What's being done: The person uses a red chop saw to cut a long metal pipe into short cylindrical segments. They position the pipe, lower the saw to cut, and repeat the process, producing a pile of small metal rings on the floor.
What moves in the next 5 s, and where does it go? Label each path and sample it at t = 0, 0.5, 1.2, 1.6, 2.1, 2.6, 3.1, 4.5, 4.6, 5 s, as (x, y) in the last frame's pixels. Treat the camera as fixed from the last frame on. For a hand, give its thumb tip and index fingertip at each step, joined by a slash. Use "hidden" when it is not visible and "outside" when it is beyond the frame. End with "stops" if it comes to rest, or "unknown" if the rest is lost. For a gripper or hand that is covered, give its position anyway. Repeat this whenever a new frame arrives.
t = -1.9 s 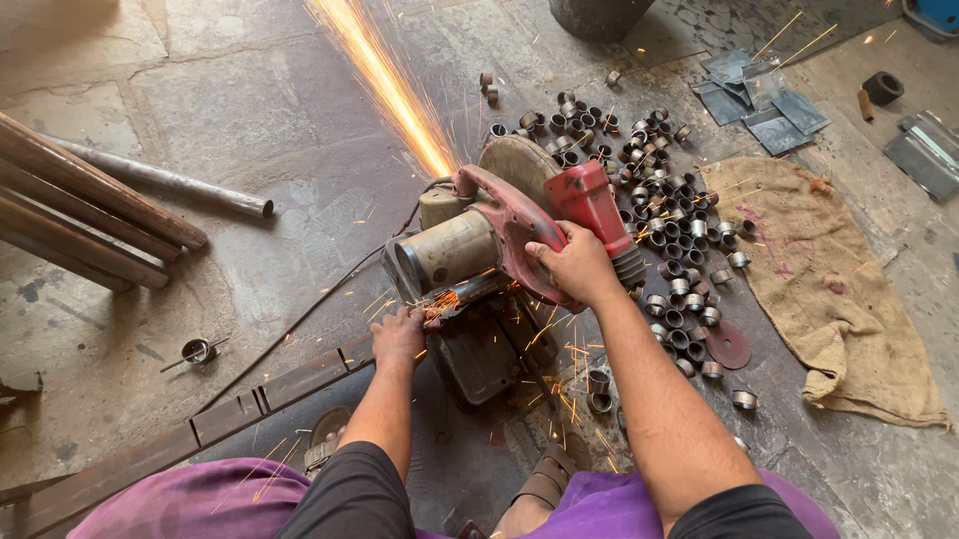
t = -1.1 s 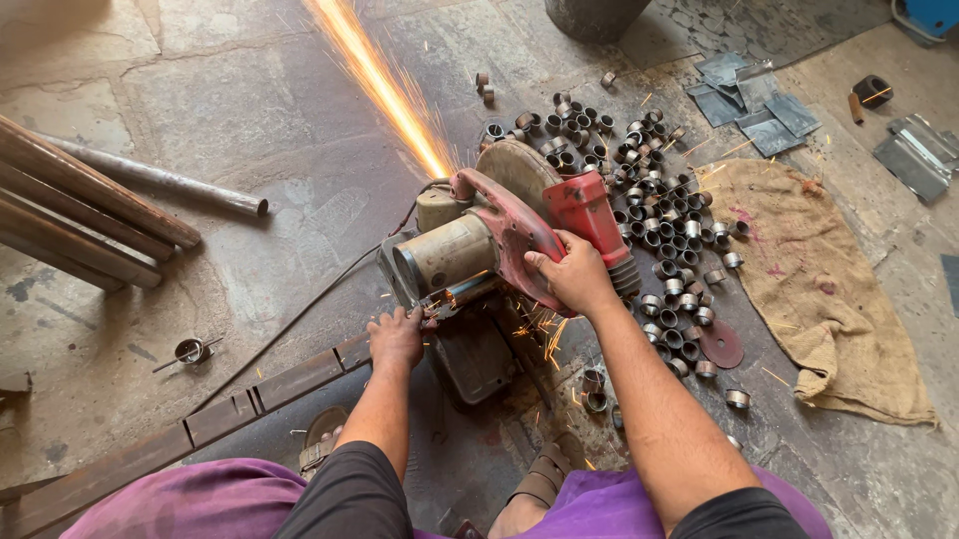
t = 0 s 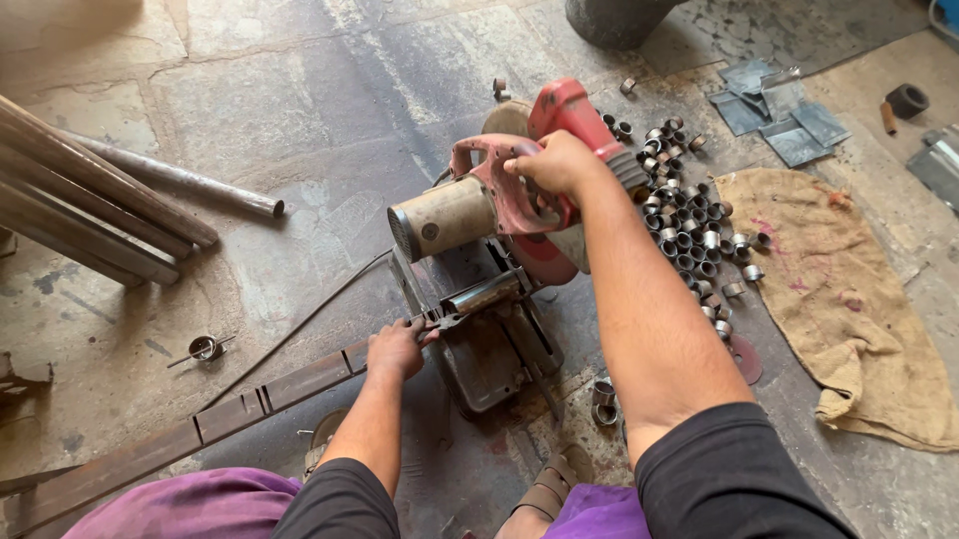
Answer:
red chop saw: (512, 192) (497, 192) (497, 214) (497, 215) (498, 218) (501, 222) (501, 224) (505, 247) stops
right hand: (507, 170)/(520, 175) (498, 173)/(510, 180) (498, 205)/(512, 210) (497, 205)/(512, 210) (500, 208)/(514, 213) (503, 214)/(519, 215) (508, 223)/(524, 222) (519, 260)/(534, 245) (519, 262)/(535, 247) (520, 268)/(534, 252)

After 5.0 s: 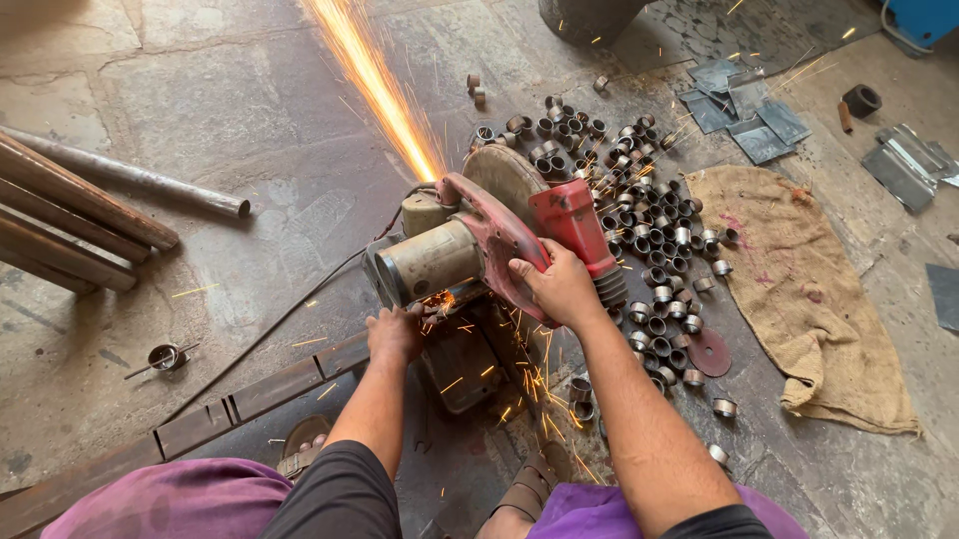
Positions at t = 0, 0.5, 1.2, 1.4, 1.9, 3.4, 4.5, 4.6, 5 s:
red chop saw: (496, 244) (498, 248) (489, 174) (483, 168) (479, 171) (475, 187) (482, 199) stops
red-handled pliers: (427, 311) (430, 312) (429, 306) (430, 307) (408, 299) (434, 299) stops
short metal pipe piece: (469, 292) (467, 295) (476, 278) (480, 280) (461, 269) (479, 276) stops
left hand: (414, 330)/(421, 314) (433, 326)/(422, 315) (428, 313)/(409, 309) (421, 318)/(418, 308) (399, 306)/(396, 295) (440, 298)/(422, 297) stops
right hand: (512, 263)/(526, 246) (516, 270)/(528, 254) (486, 144)/(502, 155) (482, 140)/(497, 153) (476, 142)/(491, 154) (479, 173)/(492, 183) (485, 192)/(502, 199) (487, 193)/(503, 199) (491, 199)/(507, 205)

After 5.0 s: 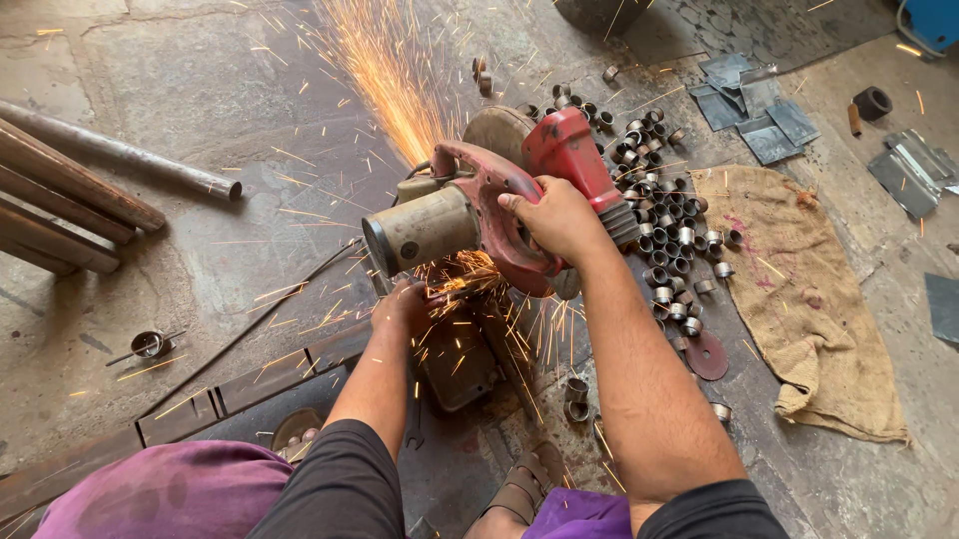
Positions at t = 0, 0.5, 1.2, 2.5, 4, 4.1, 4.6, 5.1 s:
red chop saw: (494, 207) (496, 210) (500, 220) (498, 232) (502, 245) (498, 233) (482, 171) (480, 177)
short metal pipe piece: (481, 279) (480, 278) (478, 277) hidden hidden hidden (478, 271) (493, 295)
left hand: (440, 301)/(425, 297) (437, 308)/(427, 292) (435, 311)/(429, 295) (424, 317)/(432, 288) (439, 307)/(429, 297) (441, 306)/(429, 296) (426, 318)/(429, 309) (425, 321)/(446, 320)
right hand: (501, 202)/(517, 208) (501, 209)/(517, 213) (509, 223)/(524, 223) (512, 251)/(528, 237) (518, 270)/(532, 255) (515, 254)/(530, 241) (478, 139)/(500, 150) (477, 147)/(499, 157)

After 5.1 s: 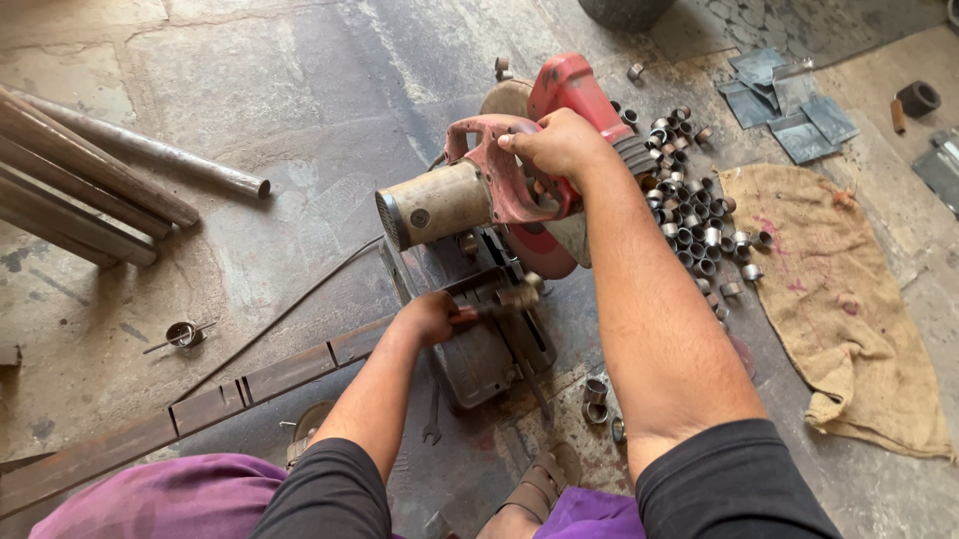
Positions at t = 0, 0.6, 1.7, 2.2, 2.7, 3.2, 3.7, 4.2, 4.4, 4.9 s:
red chop saw: (505, 175) (503, 175) (498, 182) (499, 182) (499, 187) (503, 197) stops
short metal pipe piece: (515, 298) (517, 297) (502, 275) stops
left hand: (446, 323)/(467, 322) (449, 326)/(461, 320) (455, 315)/(451, 302) (459, 318)/(458, 301) (460, 314)/(461, 300) (474, 310)/(464, 302) stops
right hand: (503, 145)/(525, 155) (499, 148)/(519, 157) (499, 160)/(516, 174) (499, 169)/(514, 176) (503, 178)/(516, 181) (513, 194)/(529, 200) (516, 202)/(532, 203) stops

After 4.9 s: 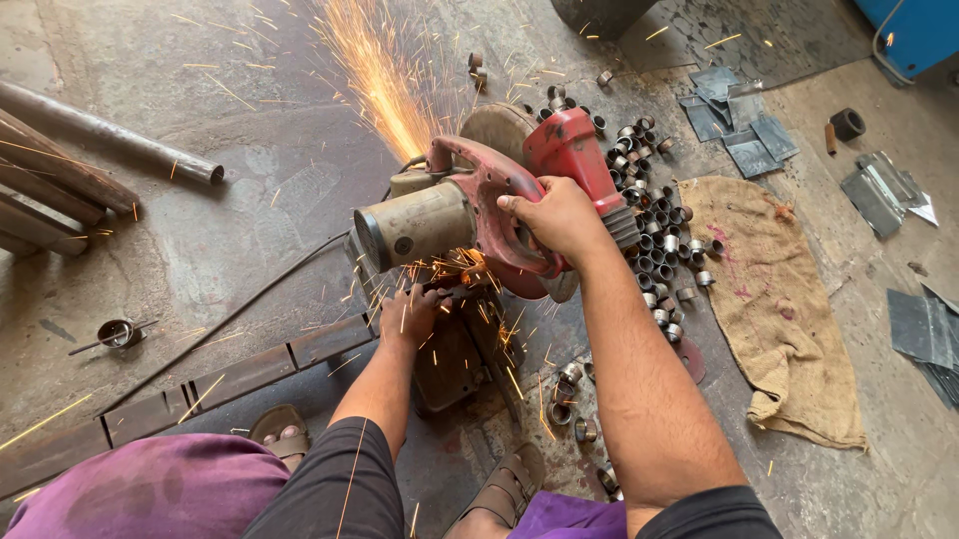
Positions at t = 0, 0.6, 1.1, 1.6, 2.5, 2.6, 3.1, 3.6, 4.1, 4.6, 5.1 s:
red chop saw: (489, 202) (492, 203) (495, 206) (496, 206) (500, 213) (500, 214) (500, 217) (500, 216) (500, 219) (488, 208) (472, 159)
red-handled pliers: (445, 296) (443, 292) (439, 290) hidden hidden hidden hidden hidden (438, 286) (439, 287) (438, 277)
short metal pipe piece: (477, 277) hidden hidden hidden hidden hidden hidden hidden hidden hidden (463, 253)
left hand: (444, 305)/(430, 299) (423, 312)/(433, 296) (427, 302)/(433, 289) (424, 307)/(436, 288) (423, 303)/(421, 301) (422, 304)/(421, 300) (420, 309)/(424, 305) (429, 299)/(426, 296) (440, 293)/(432, 291) (425, 298)/(419, 296) (438, 283)/(425, 288)
right hand: (502, 204)/(516, 208) (503, 208)/(517, 213) (506, 214)/(521, 216) (510, 218)/(522, 213) (512, 232)/(526, 220) (515, 238)/(526, 230) (513, 243)/(525, 235) (513, 244)/(524, 232) (514, 248)/(524, 237) (510, 227)/(524, 221) (478, 135)/(493, 146)

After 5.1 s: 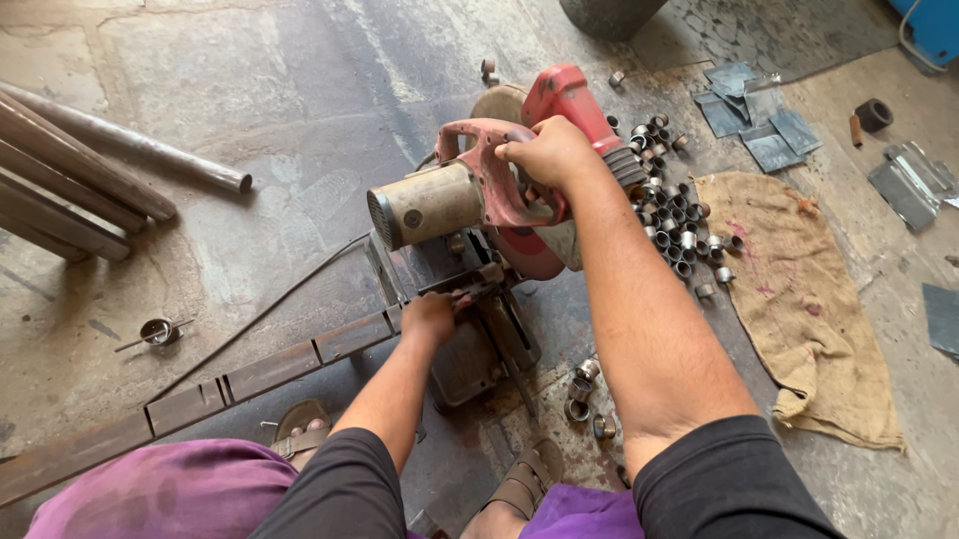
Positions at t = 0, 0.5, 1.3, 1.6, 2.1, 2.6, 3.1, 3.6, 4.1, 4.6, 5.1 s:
red chop saw: (498, 180) (498, 185) (498, 188) (495, 182) (491, 148) (493, 148) (494, 146) (491, 148) (492, 143) (497, 153) (488, 169)
red-handled pliers: (463, 296) (506, 332) (460, 307) (399, 279) (474, 267) (489, 282) (508, 298) (424, 270) (478, 298) (467, 355) (443, 364)
short metal pipe piece: (490, 274) (536, 330) (581, 360) (581, 360) (581, 360) (581, 360) (581, 360) (581, 360) (581, 360) (581, 360) hidden
small metal ring: (456, 244) (456, 244) (456, 244) (456, 244) (477, 250) (461, 247) (447, 245) (447, 245) hidden hidden hidden
small metal ring: hidden (476, 253) (476, 253) (476, 253) (498, 248) (504, 252) hidden hidden hidden hidden hidden
left hand: (464, 302)/(450, 308) (510, 336)/(503, 333) (453, 321)/(449, 313) (415, 295)/(403, 286) (482, 290)/(475, 268) (484, 303)/(490, 276) (510, 301)/(492, 317) (440, 285)/(424, 266) (482, 300)/(462, 325) (432, 382)/(441, 365) (387, 354)/(394, 338)
right hand: (503, 156)/(518, 166) (507, 159)/(521, 171) (506, 165)/(519, 173) (496, 153)/(519, 157) (486, 84)/(510, 86) (487, 86)/(518, 89) (493, 84)/(515, 85) (485, 85)/(516, 88) (492, 79)/(515, 91) (493, 90)/(518, 99) (492, 121)/(496, 115)

